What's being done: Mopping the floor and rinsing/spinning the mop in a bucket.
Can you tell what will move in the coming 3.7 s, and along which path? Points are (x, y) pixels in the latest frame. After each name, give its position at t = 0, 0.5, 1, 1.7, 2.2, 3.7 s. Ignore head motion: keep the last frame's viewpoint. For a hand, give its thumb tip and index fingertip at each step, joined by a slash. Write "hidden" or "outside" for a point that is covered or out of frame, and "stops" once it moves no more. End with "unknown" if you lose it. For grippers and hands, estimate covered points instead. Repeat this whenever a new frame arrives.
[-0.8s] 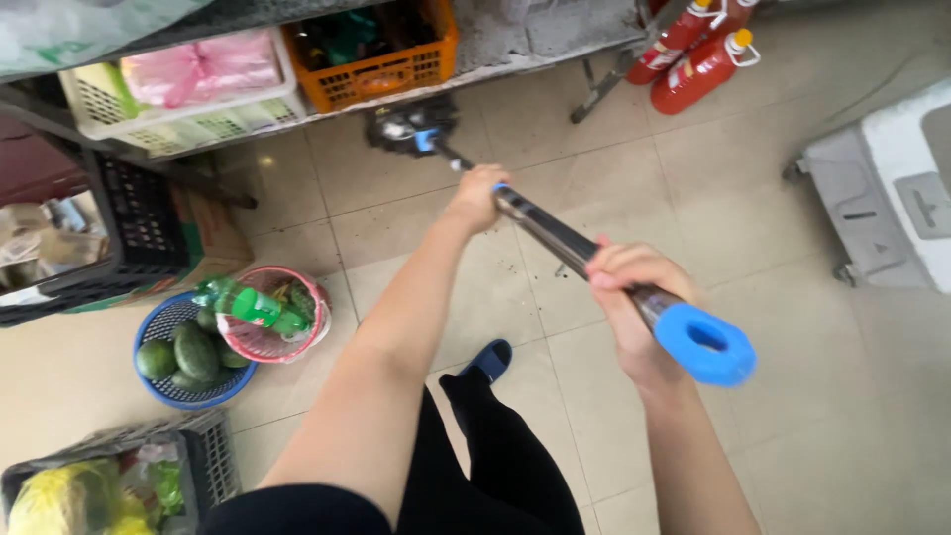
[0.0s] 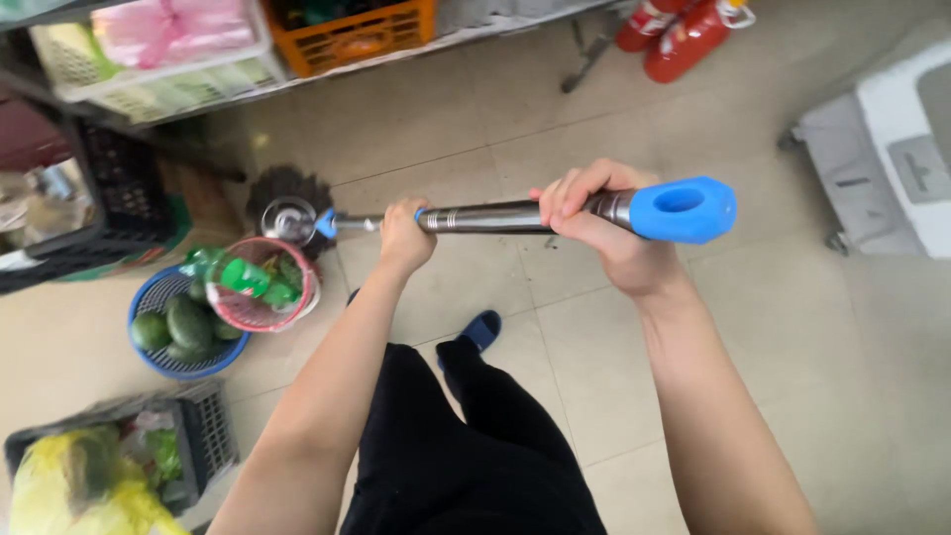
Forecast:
spin mop with metal and blue handle: (443, 220) (672, 305) (703, 442) (804, 517) (874, 428) outside
left hand: (423, 227)/(431, 215) (629, 297)/(651, 290) (666, 402)/(685, 408) (620, 436)/(632, 402) (646, 369)/(651, 347) outside
right hand: (555, 220)/(572, 214) (949, 443)/outside outside outside (950, 419)/(944, 423) outside

